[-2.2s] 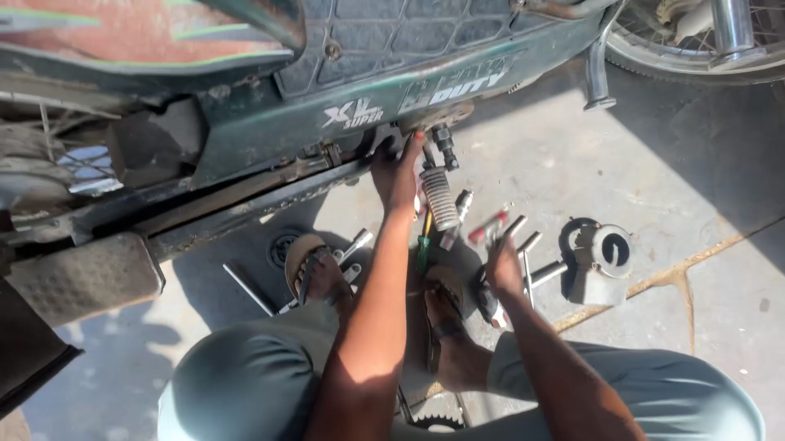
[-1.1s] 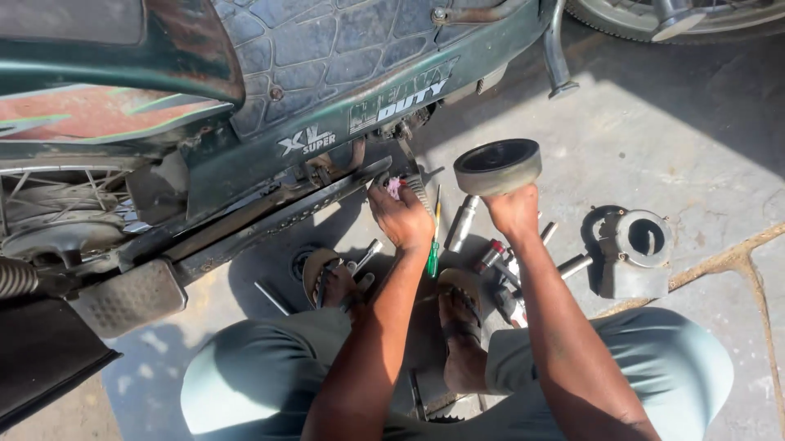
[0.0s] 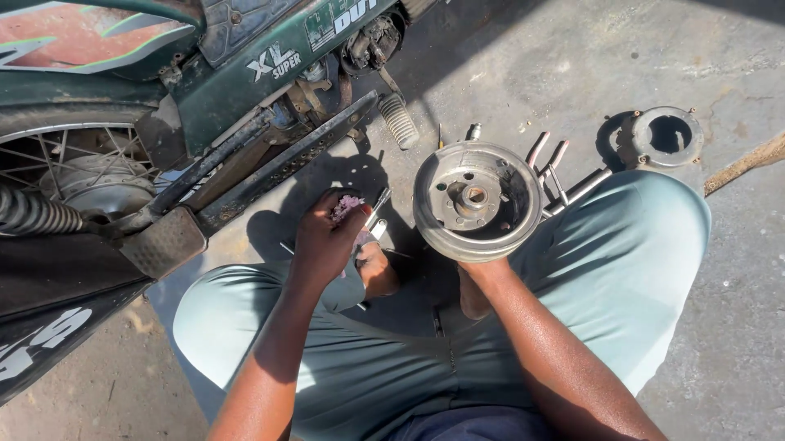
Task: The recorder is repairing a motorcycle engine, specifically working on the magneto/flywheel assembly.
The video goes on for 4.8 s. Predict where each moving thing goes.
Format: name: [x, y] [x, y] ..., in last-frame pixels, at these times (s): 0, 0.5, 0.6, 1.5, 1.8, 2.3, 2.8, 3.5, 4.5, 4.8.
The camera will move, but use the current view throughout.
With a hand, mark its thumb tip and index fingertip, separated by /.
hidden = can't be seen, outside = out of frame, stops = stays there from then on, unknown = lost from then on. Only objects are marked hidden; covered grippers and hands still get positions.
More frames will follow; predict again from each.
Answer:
round metal flywheel: [476, 201] [456, 212] [460, 215] [479, 207] [495, 224] [484, 247] [479, 248] [474, 235] [419, 236] [357, 250]
pink rag: [347, 208] [343, 203] [350, 204] [355, 201] [357, 204] [358, 205] [367, 208] [373, 203] [350, 283] [343, 310]
left hand: [366, 208]/[360, 205] [364, 204]/[359, 199] [371, 205]/[362, 194] [376, 205]/[372, 192] [381, 207]/[373, 195] [377, 209]/[374, 196] [388, 211]/[384, 200] [396, 205]/[390, 197] [412, 313]/[382, 191] [324, 289]/[354, 212]
right hand: [455, 217]/[461, 195] [466, 240]/[471, 222] [469, 248]/[472, 231] [464, 260]/[465, 245] [462, 259]/[462, 244] [458, 263]/[459, 248] [450, 264]/[448, 251] [446, 269]/[444, 256] [408, 284]/[403, 269] [405, 299]/[398, 270]

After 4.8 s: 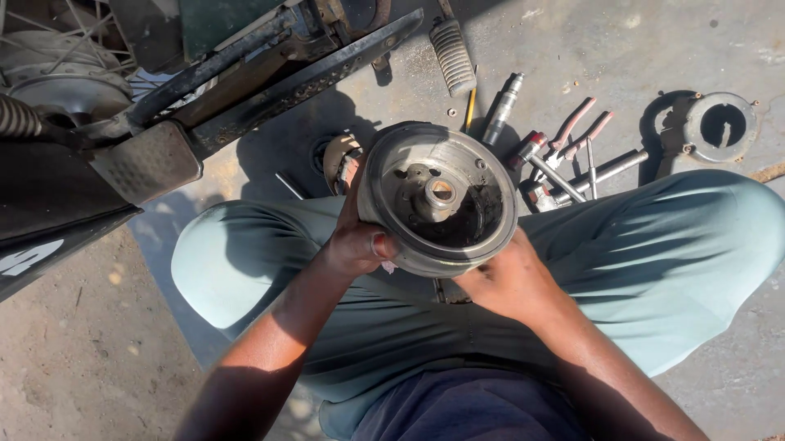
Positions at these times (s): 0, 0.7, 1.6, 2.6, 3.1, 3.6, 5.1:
round metal flywheel: [438, 198] [437, 275] [444, 277] [444, 278] [441, 274] [458, 277] [460, 278]
left hand: [382, 239]/[408, 148] [437, 352]/[440, 212] [433, 352]/[457, 227] [442, 352]/[456, 223] [442, 353]/[447, 217] [452, 362]/[447, 213] [452, 361]/[457, 211]
right hand: [446, 260]/[445, 227] [493, 304]/[474, 285] [458, 295]/[465, 281] [458, 300]/[465, 292] [461, 300]/[467, 286] [523, 237]/[535, 230] [515, 317]/[484, 306]

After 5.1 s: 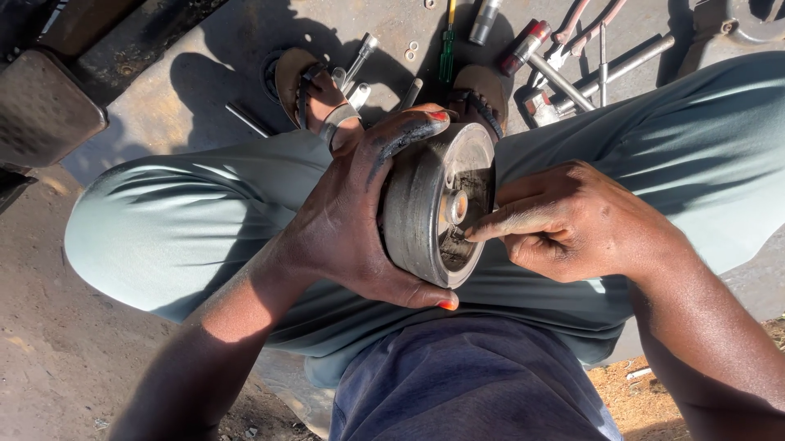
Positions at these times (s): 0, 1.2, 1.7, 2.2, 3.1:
round metal flywheel: [439, 205] [494, 164] [489, 136] [489, 124] [521, 131]
small metal nut: hidden [630, 124] [619, 100] [615, 92] hidden
left hand: [444, 301]/[422, 117] [450, 215]/[469, 68] [470, 183]/[460, 45] [475, 164]/[464, 39] [549, 157]/[527, 17]
right hand: [515, 241]/[477, 234] [669, 81]/[611, 56] [644, 132]/[628, 36] [618, 103]/[639, 32] [553, 119]/[541, 181]

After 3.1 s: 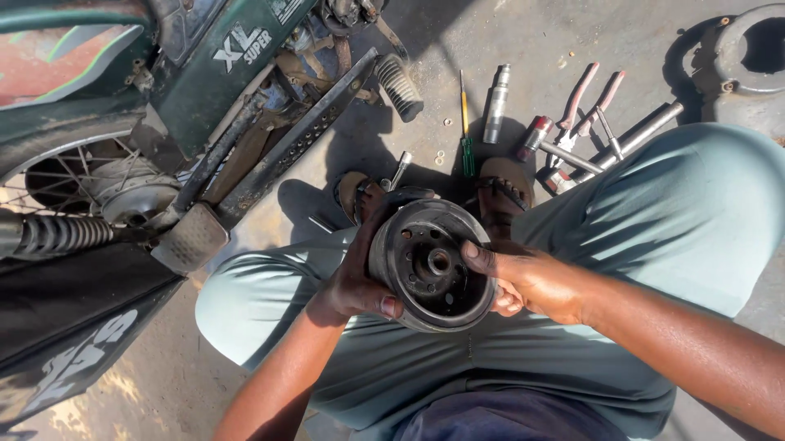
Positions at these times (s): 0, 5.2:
round metal flywheel: [432, 265] [534, 95]
left hand: [393, 306]/[421, 194] [431, 151]/[432, 140]
right hand: [470, 247]/[487, 288] [471, 173]/[480, 193]

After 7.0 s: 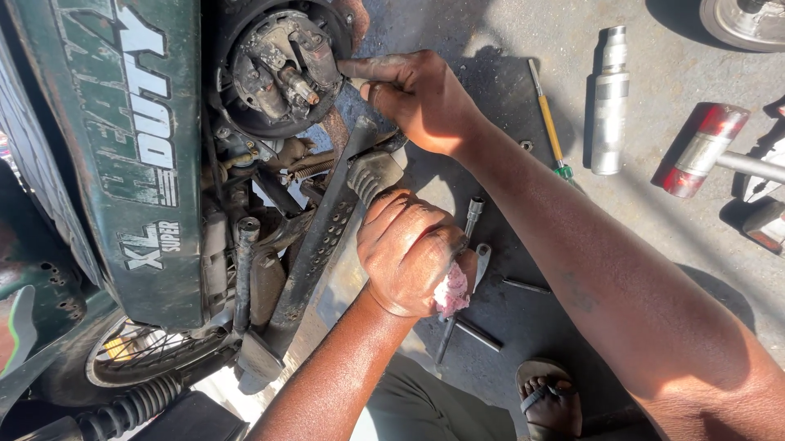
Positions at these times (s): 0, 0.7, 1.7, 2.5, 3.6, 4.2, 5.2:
pink rag: [451, 290] [457, 304] [460, 305] [456, 304] [437, 283] [452, 236] [334, 414]
left hand: [473, 253]/[457, 237] [477, 266]/[463, 244] [488, 266]/[471, 244] [488, 275]/[467, 248] [469, 232]/[457, 231] [458, 259]/[453, 256] [296, 375]/[282, 366]
right hand: [370, 89]/[342, 62] [355, 81]/[345, 67] [366, 102]/[360, 100] [333, 93]/[369, 94] [391, 101]/[378, 86] [383, 136]/[391, 136] [403, 246]/[402, 226]

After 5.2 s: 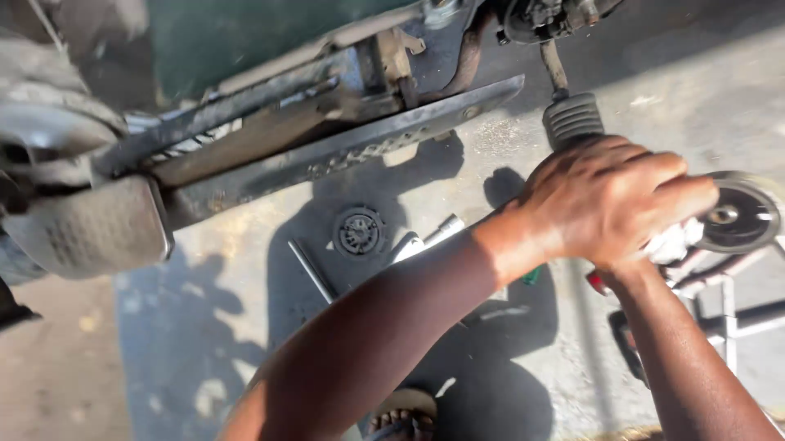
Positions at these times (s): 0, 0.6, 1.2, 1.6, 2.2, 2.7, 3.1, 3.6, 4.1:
pink rag: [673, 241] [743, 88] outside outside [636, 264] [647, 302] [603, 296] [600, 302] [595, 302]
small metal screw: hidden hidden hidden hidden hidden [684, 319] [681, 284] [683, 295] [675, 297]
thin T-handle wrench: [730, 325] [730, 325] [730, 325] [730, 325] outside outside stops
left hand: [689, 204]/[697, 193] [695, 71]/[725, 56] [748, 30]/[782, 17] [748, 57]/outside [678, 294]/[667, 253] [683, 325]/[647, 307] [677, 286]/[672, 282] [669, 297]/[668, 286] [663, 299]/[663, 288]
right hand: [584, 202]/[575, 192] [686, 271]/[672, 266] [705, 287]/[692, 282] [713, 290]/[697, 276] [750, 325]/[731, 312] [712, 329]/[711, 317] [733, 329]/[706, 301] [749, 347]/[715, 296] [727, 352]/[714, 324]

